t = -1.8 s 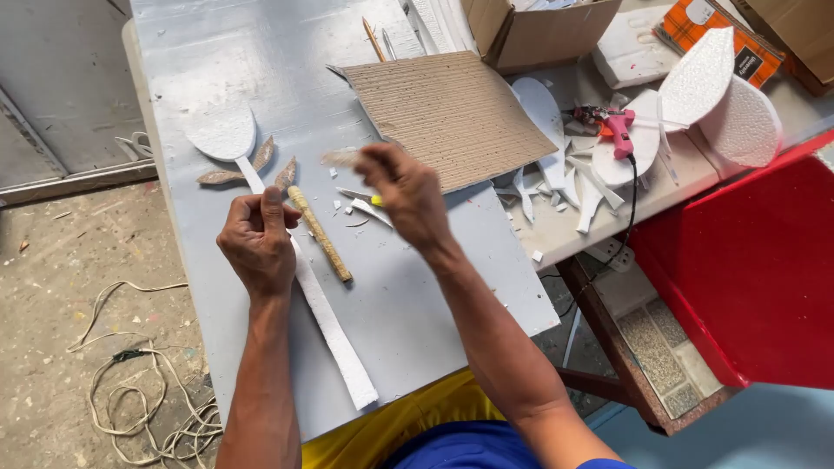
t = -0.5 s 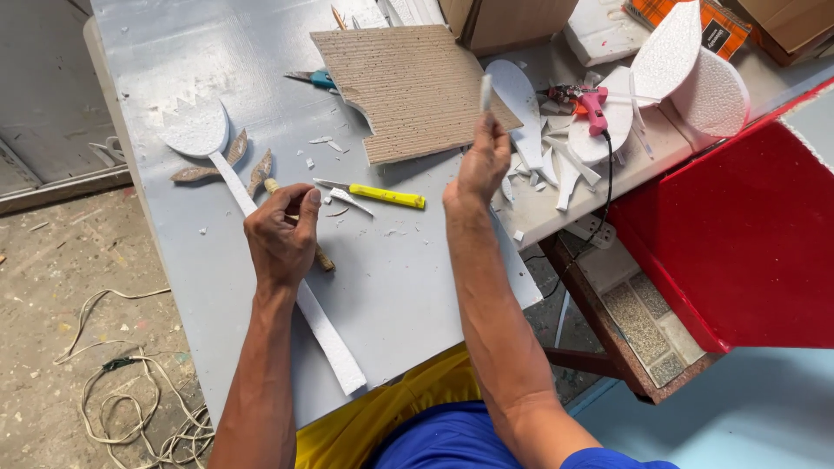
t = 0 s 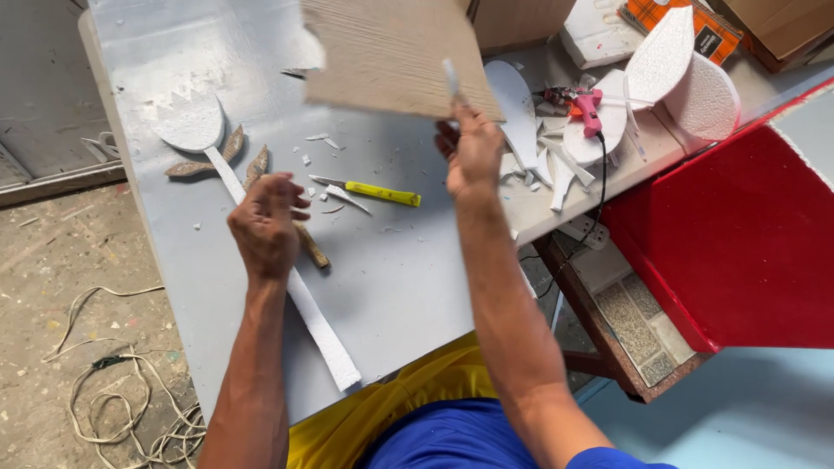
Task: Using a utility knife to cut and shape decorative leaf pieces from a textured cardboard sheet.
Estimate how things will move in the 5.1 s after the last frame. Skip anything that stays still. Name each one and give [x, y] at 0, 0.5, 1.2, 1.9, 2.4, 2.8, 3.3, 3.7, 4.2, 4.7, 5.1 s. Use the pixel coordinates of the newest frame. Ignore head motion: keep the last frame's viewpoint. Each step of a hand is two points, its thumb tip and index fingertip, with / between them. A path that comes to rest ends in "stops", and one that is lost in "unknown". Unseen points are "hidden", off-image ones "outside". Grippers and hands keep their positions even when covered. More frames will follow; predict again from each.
textured brown sheet: [397, 55] [270, 100] [248, 93] [325, 120] [311, 114] [309, 114] [264, 83] [269, 89] [234, 76] [332, 92] [311, 105]
yellow-handled knife: [371, 191] [371, 191] [371, 191] [371, 191] [371, 191] [371, 191] [371, 191] [374, 191] [442, 135] [451, 116] [430, 113]
cardboard box of foam cutouts: [519, 20] [519, 20] outside outside [542, 12] [527, 22] stops
small leaf-shaped cutout: [451, 78] [356, 134] [456, 51] hidden hidden [582, 25] [513, 101] hidden hidden hidden hidden
left hand: [282, 175]/[298, 177] [247, 179]/[245, 173] [248, 176]/[244, 171] [276, 190]/[268, 181] [267, 188]/[259, 179] [269, 187]/[262, 178] [261, 175]/[250, 169] [257, 177]/[254, 169] [242, 179]/[234, 164] [276, 183]/[275, 162] [260, 174]/[263, 161]
right hand: [457, 99]/[455, 105] [370, 137]/[369, 138] [465, 28]/outside [498, 24]/[503, 24] [531, 86]/[537, 81] [592, 21]/[592, 10] [508, 97]/[512, 110] [394, 204]/[393, 191] [436, 161]/[445, 152] [418, 132]/[428, 120] [420, 122]/[419, 124]

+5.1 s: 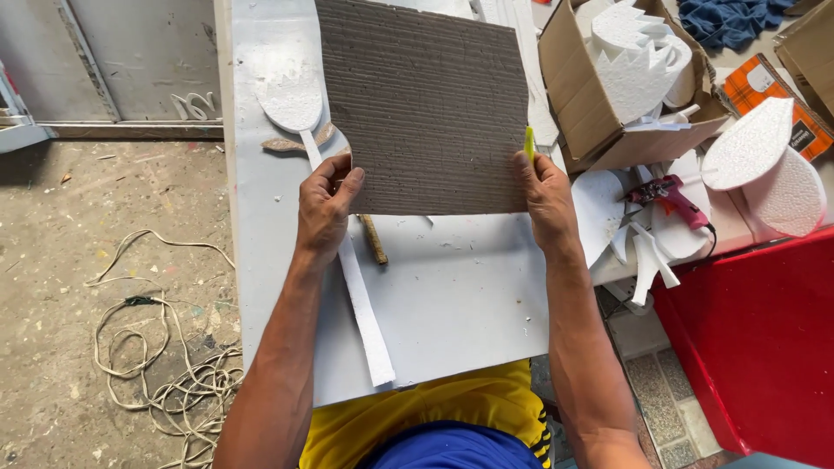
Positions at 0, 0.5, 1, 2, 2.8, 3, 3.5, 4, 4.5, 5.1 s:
textured brown sheet: [425, 112] [446, 125] [440, 150] [442, 147] [435, 142] [434, 142] stops
yellow-handled knife: [529, 143] [540, 137] [446, 169] [375, 132] [381, 143] [384, 144] [367, 140] [372, 148] [377, 155] [379, 156]
left hand: [363, 163]/[366, 152] [387, 187]/[378, 155] [361, 161]/[371, 160] [369, 156]/[365, 146] [368, 155]/[362, 143] [371, 157]/[359, 137] [361, 155]/[352, 140] stops
right hand: [517, 149]/[511, 151] [524, 147]/[520, 141] [445, 186]/[427, 176] [386, 150]/[378, 129] [401, 160]/[391, 144] [406, 161]/[395, 148] [385, 156]/[375, 147] [386, 164]/[378, 153] [392, 171]/[387, 164] [391, 171]/[384, 163]

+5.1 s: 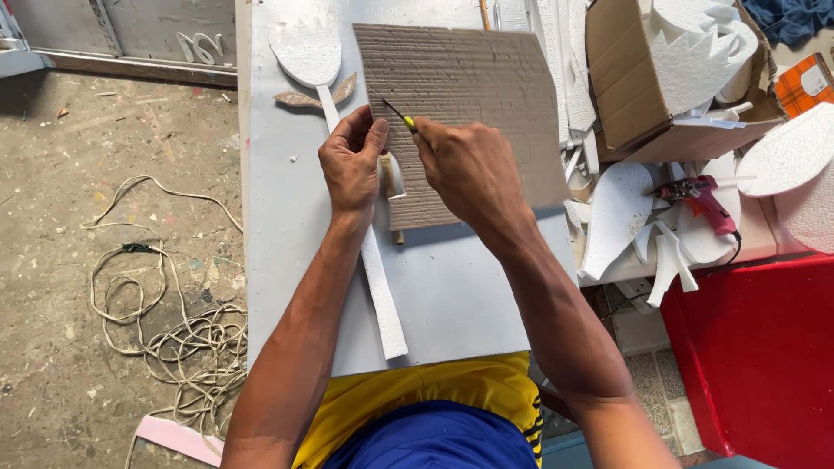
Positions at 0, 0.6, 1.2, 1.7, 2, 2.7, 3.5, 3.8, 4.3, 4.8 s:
textured brown sheet: [464, 117] [470, 110] [470, 109] [473, 113] [473, 113] [473, 117] [457, 99] [425, 74] [403, 70] [401, 72]
yellow-handled knife: [409, 122] [411, 122] [411, 126] [414, 132] [420, 144] [416, 146] [440, 168] [452, 165] [428, 177] [421, 178]
left hand: [386, 120]/[375, 106] [405, 124]/[397, 120] [401, 122]/[395, 117] [401, 125]/[393, 119] [403, 125]/[393, 120] [399, 126]/[391, 120] [386, 120]/[377, 116] [394, 132]/[375, 119] [393, 130]/[374, 124] [385, 122]/[378, 135]
right hand: [421, 141]/[414, 131] [423, 137]/[417, 133] [425, 139]/[420, 140] [420, 148]/[417, 148] [430, 161]/[424, 159] [430, 155]/[424, 153] [457, 188]/[441, 172] [462, 190]/[461, 172] [435, 194]/[435, 176] [422, 199]/[424, 184]

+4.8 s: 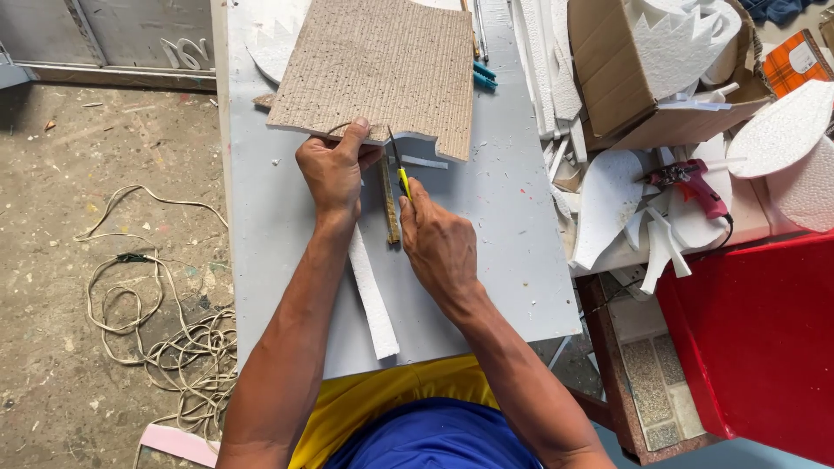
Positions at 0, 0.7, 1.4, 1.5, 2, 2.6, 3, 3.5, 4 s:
textured brown sheet: [378, 70] [383, 78] [398, 70] [413, 69] [460, 71] [469, 46] [477, 63] stops
yellow-handled knife: [403, 177] [394, 177] [406, 150] [431, 141] [544, 143] [485, 92] [512, 120] [441, 125] [409, 143]
small ribbed brown leaf cutout: [360, 132] [357, 131] [378, 134] [391, 144] [391, 143] [415, 171] [382, 129] stops
left hand: [365, 121]/[359, 135] [362, 118]/[357, 130] [380, 118]/[375, 128] [392, 127]/[387, 134] [386, 150]/[391, 135] [406, 180]/[412, 162] [392, 133]/[377, 98] [389, 129]/[381, 114] [396, 131]/[385, 116]
right hand: [404, 198]/[407, 183] [395, 203]/[399, 190] [407, 171]/[409, 158] [431, 163]/[435, 152] [539, 160]/[539, 151] [461, 103]/[458, 90] [498, 125]/[512, 108] [443, 139]/[443, 112] [413, 162]/[411, 134]

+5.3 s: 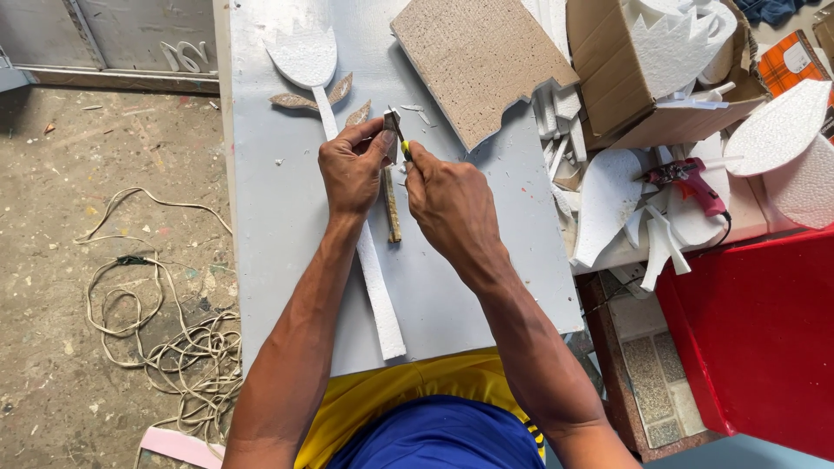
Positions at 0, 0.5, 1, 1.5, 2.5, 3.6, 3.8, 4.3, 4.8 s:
yellow-handled knife: [405, 149] [404, 147] [412, 148] [410, 146] [413, 150] [404, 154] [406, 160] [402, 161] [400, 165]
small ribbed brown leaf cutout: [391, 134] [390, 133] [393, 134] [393, 134] [388, 125] [380, 122] stops
right hand: [413, 163]/[409, 144] [413, 164]/[407, 144] [421, 166]/[417, 152] [422, 158]/[417, 165] [424, 165]/[415, 151] [411, 169]/[406, 157] [415, 177]/[409, 165] [409, 175]/[405, 161] [411, 182]/[404, 171]

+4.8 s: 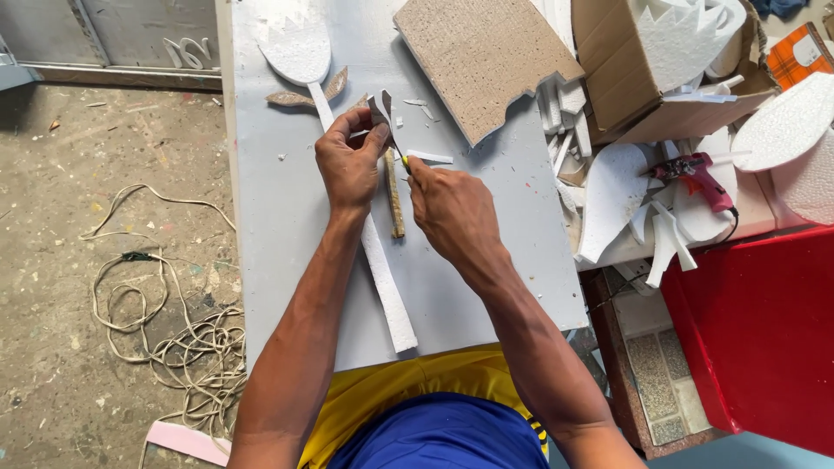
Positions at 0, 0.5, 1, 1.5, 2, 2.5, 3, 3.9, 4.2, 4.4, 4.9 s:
yellow-handled knife: [404, 160] [411, 173] [460, 128] [422, 85] [463, 96] [438, 132] [505, 196] stops
wooden-handled blade tool: [394, 191] [394, 191] [394, 191] [394, 191] [394, 191] [394, 191] [394, 191] [427, 110] [417, 126] [430, 125] [418, 133]
small ribbed brown leaf cutout: [378, 115] [376, 116] [385, 122] [400, 118] [393, 123] [396, 124] [385, 118] [382, 115] [381, 118] [383, 117] [389, 120]
left hand: [387, 123]/[376, 110] [386, 122]/[374, 109] [381, 116]/[359, 113] [402, 123]/[391, 116] [395, 120]/[386, 111] [403, 125]/[390, 110] [388, 117]/[380, 104] [384, 115]/[374, 102] [382, 116]/[376, 104] [384, 116]/[376, 103] [389, 120]/[382, 108]
right hand: [415, 178]/[408, 166] [422, 192]/[416, 180] [465, 146]/[461, 135] [403, 111]/[409, 99] [464, 98]/[452, 91] [421, 127]/[412, 125] [431, 141]/[438, 138] [430, 139]/[429, 132] [421, 129]/[411, 133] [417, 134]/[426, 128] [413, 134]/[413, 105]

